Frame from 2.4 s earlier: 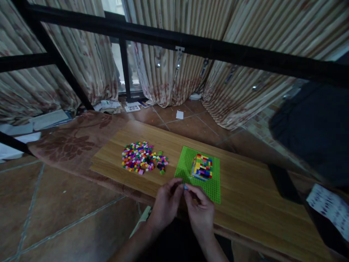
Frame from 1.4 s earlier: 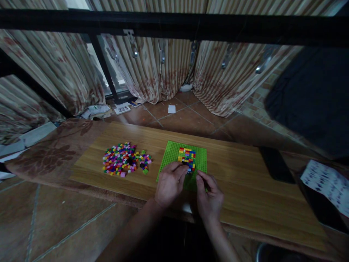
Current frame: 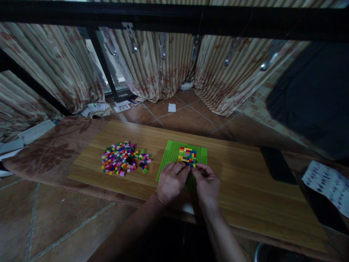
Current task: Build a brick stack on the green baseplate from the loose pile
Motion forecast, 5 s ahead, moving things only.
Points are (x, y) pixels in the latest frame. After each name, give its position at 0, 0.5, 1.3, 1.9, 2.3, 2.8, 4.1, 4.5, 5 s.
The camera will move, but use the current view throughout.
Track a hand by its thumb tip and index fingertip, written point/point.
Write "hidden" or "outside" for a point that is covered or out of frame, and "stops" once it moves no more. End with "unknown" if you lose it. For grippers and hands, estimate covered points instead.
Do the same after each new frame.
small magenta brick: hidden hidden hidden hidden hidden hidden hidden (148, 180) (165, 184)
left hand: (188, 173)/(191, 168) (187, 175)/(190, 166) (120, 181)/(116, 171) (117, 176)/(117, 167) (119, 176)/(118, 167) (129, 179)/(121, 166) (126, 168)/(130, 166) (145, 184)/(150, 177) (165, 186)/(168, 185)
right hand: (194, 167)/(196, 165) (197, 168)/(199, 167) (144, 184)/(145, 175) (142, 168)/(139, 165) (142, 167)/(140, 164) (144, 161)/(140, 158) (148, 178)/(150, 175) (151, 181)/(154, 170) (166, 190)/(169, 175)

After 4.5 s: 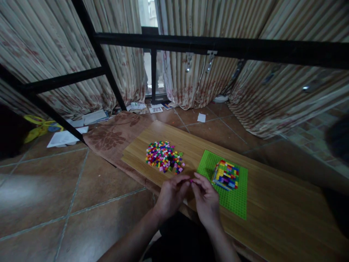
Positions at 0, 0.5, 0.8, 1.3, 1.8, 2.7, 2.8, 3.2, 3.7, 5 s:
small magenta brick: (190, 180) (206, 190) (210, 182) (231, 179) (230, 178) (228, 177) (228, 178) hidden hidden hidden
left hand: (189, 183)/(192, 179) (208, 191)/(209, 192) (213, 185)/(214, 186) (230, 181)/(232, 182) (228, 182)/(230, 180) (228, 180)/(229, 177) (228, 180)/(229, 177) (228, 184)/(232, 182) (229, 182)/(230, 182) (228, 183)/(230, 180)
right hand: (193, 183)/(194, 174) (206, 196)/(208, 183) (220, 199)/(220, 189) (247, 200)/(243, 192) (244, 192)/(241, 185) (245, 189)/(240, 183) (245, 189)/(240, 183) (245, 189)/(239, 183) stops

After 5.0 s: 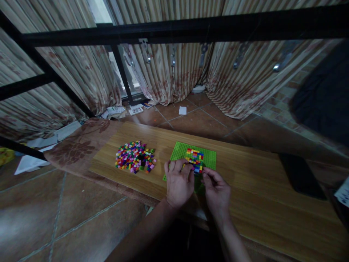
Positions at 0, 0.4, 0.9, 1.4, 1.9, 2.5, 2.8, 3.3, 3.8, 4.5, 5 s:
small magenta brick: hidden hidden (190, 168) (193, 172) (187, 179) (159, 176) hidden hidden hidden hidden hidden
left hand: (192, 171)/(194, 168) (192, 170)/(193, 169) (190, 170)/(191, 168) (191, 174)/(193, 171) (185, 180)/(188, 179) (150, 182)/(153, 175) (131, 179)/(132, 173) (130, 174)/(133, 171) (122, 165)/(117, 156) (123, 161)/(121, 154) (117, 163)/(115, 153)
right hand: (205, 174)/(203, 169) (205, 175)/(203, 169) (205, 175)/(204, 170) (198, 174)/(193, 170) (190, 181)/(186, 179) (161, 175)/(160, 176) (152, 162)/(151, 164) (147, 160)/(146, 161) (139, 159)/(137, 160) (131, 151)/(130, 150) (131, 153)/(130, 153)

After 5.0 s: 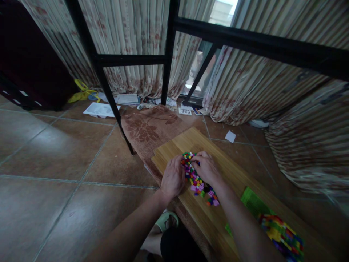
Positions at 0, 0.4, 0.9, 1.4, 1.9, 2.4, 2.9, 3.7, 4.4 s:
small lavender brick: hidden hidden hidden hidden (212, 194) outside outside (291, 255) hidden
left hand: (183, 168)/(186, 157) (180, 168)/(185, 157) (178, 168)/(179, 154) (180, 168)/(181, 152) (180, 166)/(182, 153) (242, 243)/(252, 235) outside (288, 259)/(291, 250) (284, 256)/(286, 245)
right hand: (193, 163)/(191, 162) (200, 162)/(197, 163) (194, 162)/(190, 163) (185, 159)/(183, 160) (216, 197)/(210, 194) outside outside outside outside

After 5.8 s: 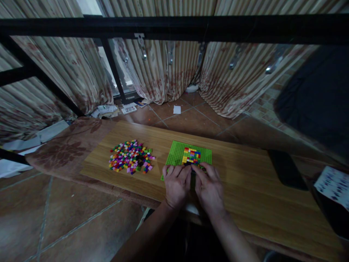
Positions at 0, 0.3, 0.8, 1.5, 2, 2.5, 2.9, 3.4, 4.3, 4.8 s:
small dark blue brick: hidden hidden hidden hidden hidden hidden (132, 169) (172, 178) (189, 165) (190, 165)
left hand: (190, 171)/(192, 168) (188, 172)/(190, 168) (133, 181)/(135, 174) (127, 175)/(129, 171) (132, 176)/(132, 170) (129, 175)/(131, 169) (128, 174)/(134, 165) (172, 181)/(175, 178) (187, 170)/(190, 162) (187, 171)/(192, 168)
right hand: (199, 175)/(191, 166) (198, 175)/(193, 166) (165, 196)/(159, 190) (142, 168)/(138, 163) (137, 158)/(135, 158) (130, 151)/(129, 152) (134, 169)/(132, 167) (175, 179)/(175, 178) (209, 182)/(207, 182) (207, 174)/(204, 175)

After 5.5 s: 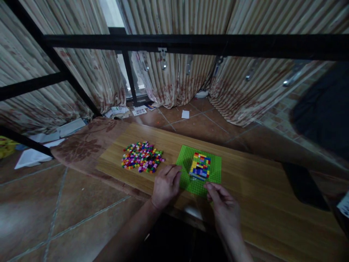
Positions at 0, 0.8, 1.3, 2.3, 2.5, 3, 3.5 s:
small yellow brick: hidden hidden hidden (147, 153) (150, 160) hidden hidden
left hand: (180, 174)/(183, 169) (141, 175)/(146, 171) (140, 175)/(145, 170) (139, 175)/(143, 169) (137, 174)/(140, 167) (132, 170)/(133, 163) (133, 171)/(135, 165)
right hand: (208, 184)/(205, 186) (160, 162)/(160, 158) (142, 153)/(141, 152) (146, 154)/(149, 150) (149, 160)/(151, 157) (141, 153)/(139, 154) (140, 154)/(140, 156)

